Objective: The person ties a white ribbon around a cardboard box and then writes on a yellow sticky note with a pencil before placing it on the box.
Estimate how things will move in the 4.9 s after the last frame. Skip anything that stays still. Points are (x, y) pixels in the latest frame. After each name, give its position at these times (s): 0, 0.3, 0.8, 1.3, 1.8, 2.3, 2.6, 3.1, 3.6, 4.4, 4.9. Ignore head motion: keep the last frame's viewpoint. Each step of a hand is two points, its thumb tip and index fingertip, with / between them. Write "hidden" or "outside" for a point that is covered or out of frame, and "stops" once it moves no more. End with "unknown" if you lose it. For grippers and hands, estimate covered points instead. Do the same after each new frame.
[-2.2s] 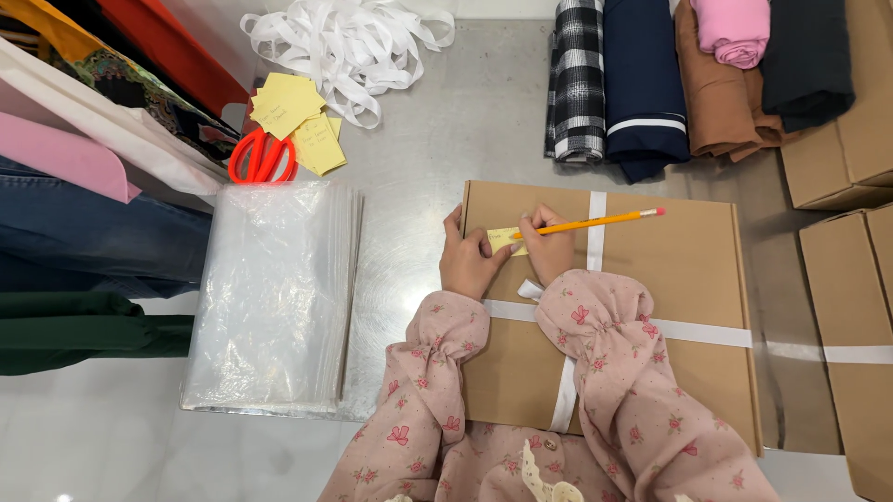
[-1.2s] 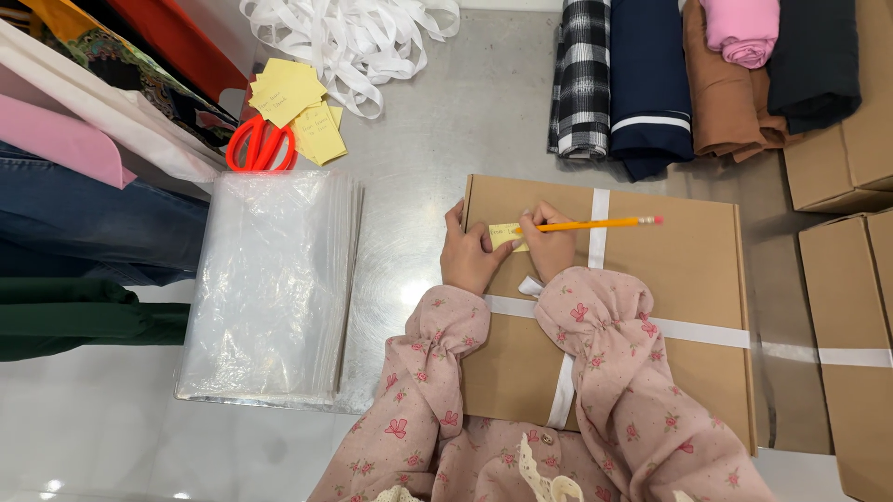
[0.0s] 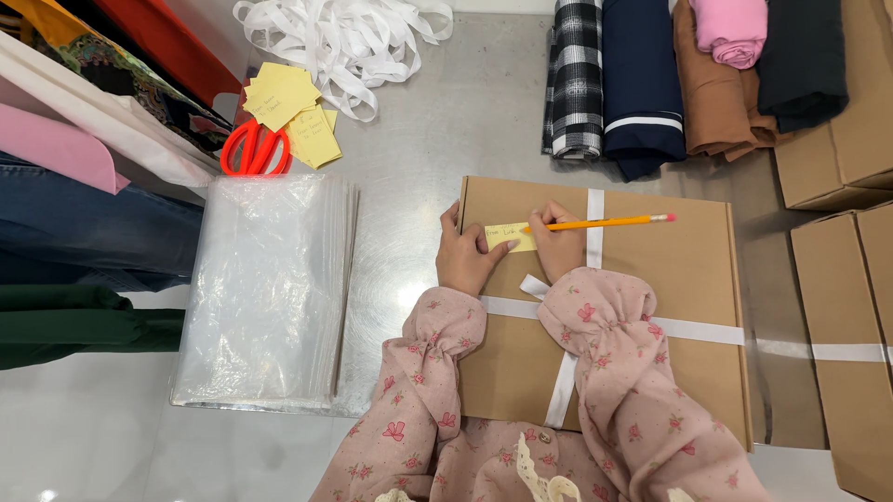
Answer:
orange pencil with pink eraser: (599, 223) (597, 229) (596, 227) (627, 225) (621, 232) (611, 226) (607, 227) (610, 228) (616, 226) (560, 232) (567, 229)
left hand: (515, 245)/(484, 254) (514, 244)/(484, 255) (514, 245)/(484, 254) (512, 252)/(482, 249) (507, 250)/(476, 218) (505, 251)/(483, 224) (505, 251)/(483, 224) (504, 250)/(482, 223) (504, 251)/(482, 224) stops
right hand: (535, 213)/(542, 229) (535, 216)/(543, 232) (536, 217)/(545, 233) (558, 210)/(568, 225) (549, 202)/(556, 228) (543, 207)/(552, 228) (545, 209)/(554, 229) (549, 212)/(556, 232) (553, 213)/(561, 231) (500, 226)/(512, 242) (506, 226)/(517, 241)

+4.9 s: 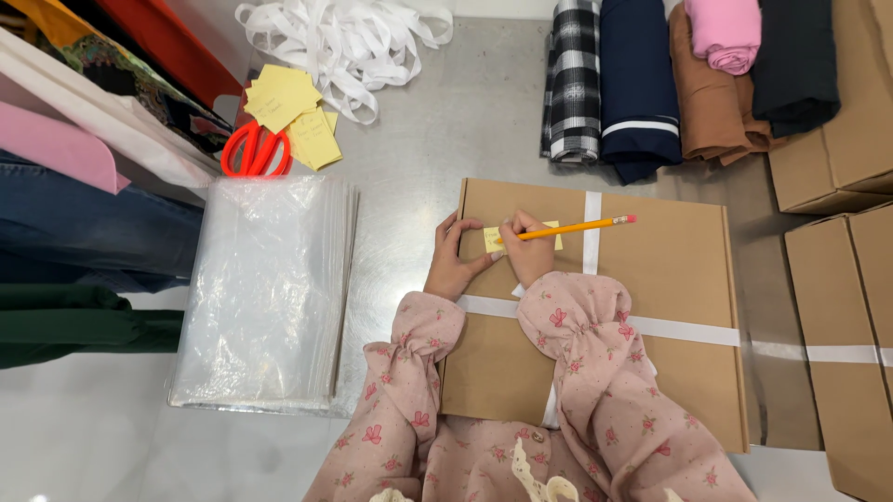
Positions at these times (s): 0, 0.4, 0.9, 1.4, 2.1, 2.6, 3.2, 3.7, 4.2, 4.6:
orange pencil with pink eraser: (565, 229) (567, 226) (568, 230) (593, 235) (581, 227) stops
right hand: (505, 225)/(516, 240) (503, 226)/(514, 240) (509, 224)/(520, 239) (532, 222)/(541, 237) (519, 223)/(529, 239) stops

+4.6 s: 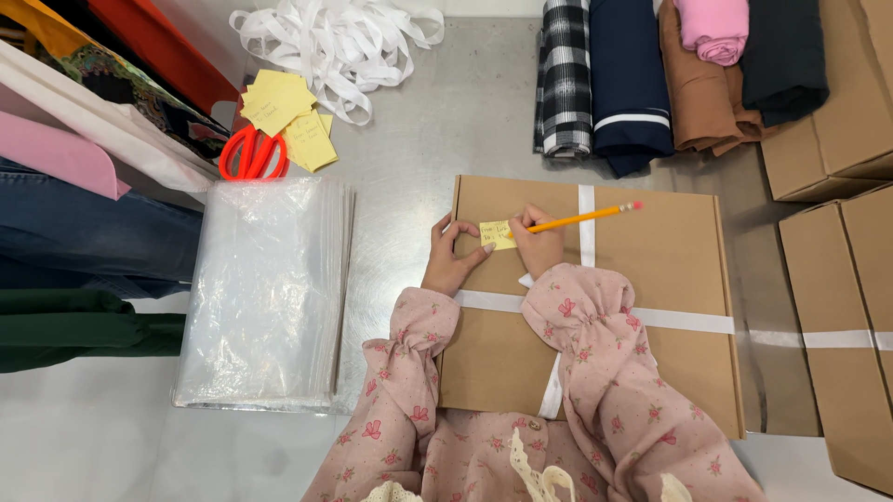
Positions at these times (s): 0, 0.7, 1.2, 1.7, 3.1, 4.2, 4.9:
orange pencil with pink eraser: (573, 219) (588, 215) (583, 220) (586, 222) (612, 192) (371, 173) (371, 189)
yellow sticky note: (500, 234) (506, 233) (505, 233) (508, 233) (520, 234) (340, 245) (649, 230)
left hand: (493, 249)/(476, 236) (493, 247)/(476, 235) (494, 246)/(478, 234) (494, 248)/(478, 234) (496, 237)/(488, 234) (323, 280)/(324, 280) (583, 256)/(578, 246)
right hand: (512, 219)/(523, 232) (526, 216)/(536, 230) (521, 217)/(533, 232) (526, 213)/(536, 228) (535, 201)/(550, 212) (385, 174)/(386, 169) (672, 240)/(688, 209)

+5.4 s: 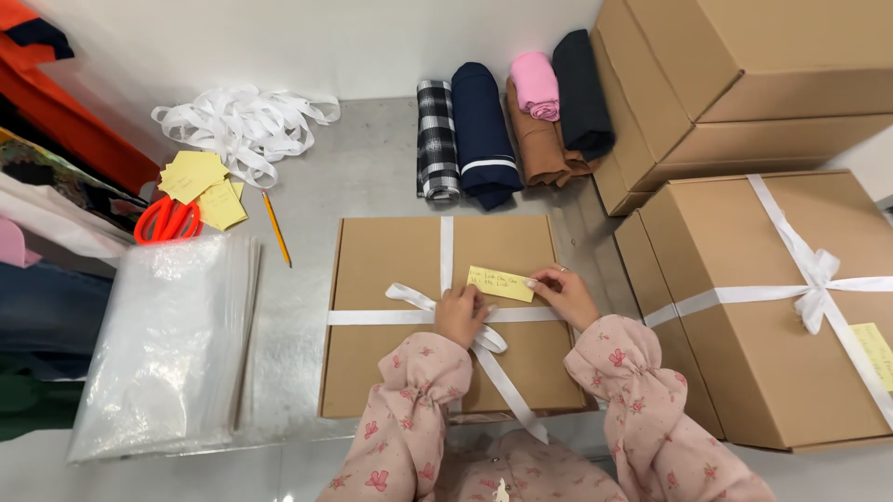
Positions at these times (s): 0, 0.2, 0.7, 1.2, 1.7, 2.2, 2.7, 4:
yellow sticky note: (501, 283) (503, 287) (513, 296) stops
left hand: (488, 311)/(479, 303) (491, 315)/(480, 310) (490, 309)/(481, 308) (481, 309)/(474, 307) (475, 307)/(472, 305) (471, 305)/(469, 303) (473, 308)/(477, 300) (513, 336)/(516, 317)
right hand: (528, 283)/(526, 279) (536, 289)/(530, 282) (547, 297)/(543, 288) (547, 292)/(543, 285) (549, 295)/(546, 288) (546, 295)/(543, 287) (546, 294)/(543, 287) (535, 338)/(519, 318)

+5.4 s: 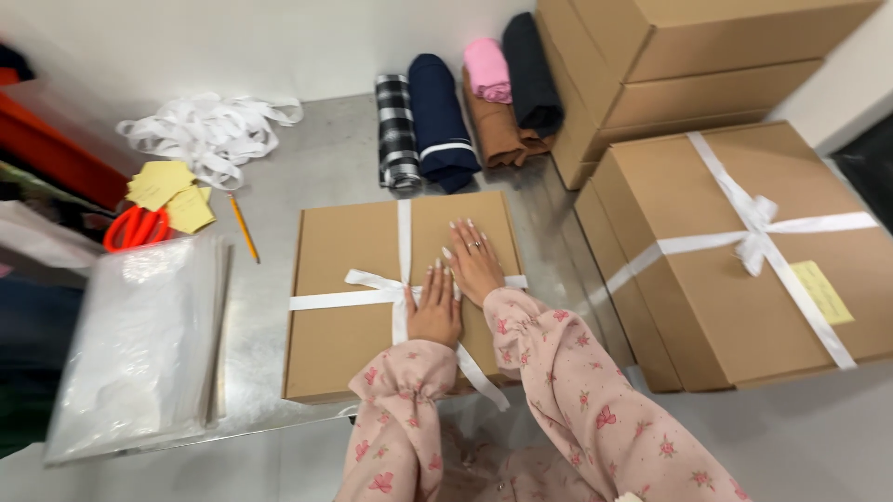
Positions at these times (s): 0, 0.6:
right hand: (450, 255)/(451, 227) (469, 259)/(473, 233)

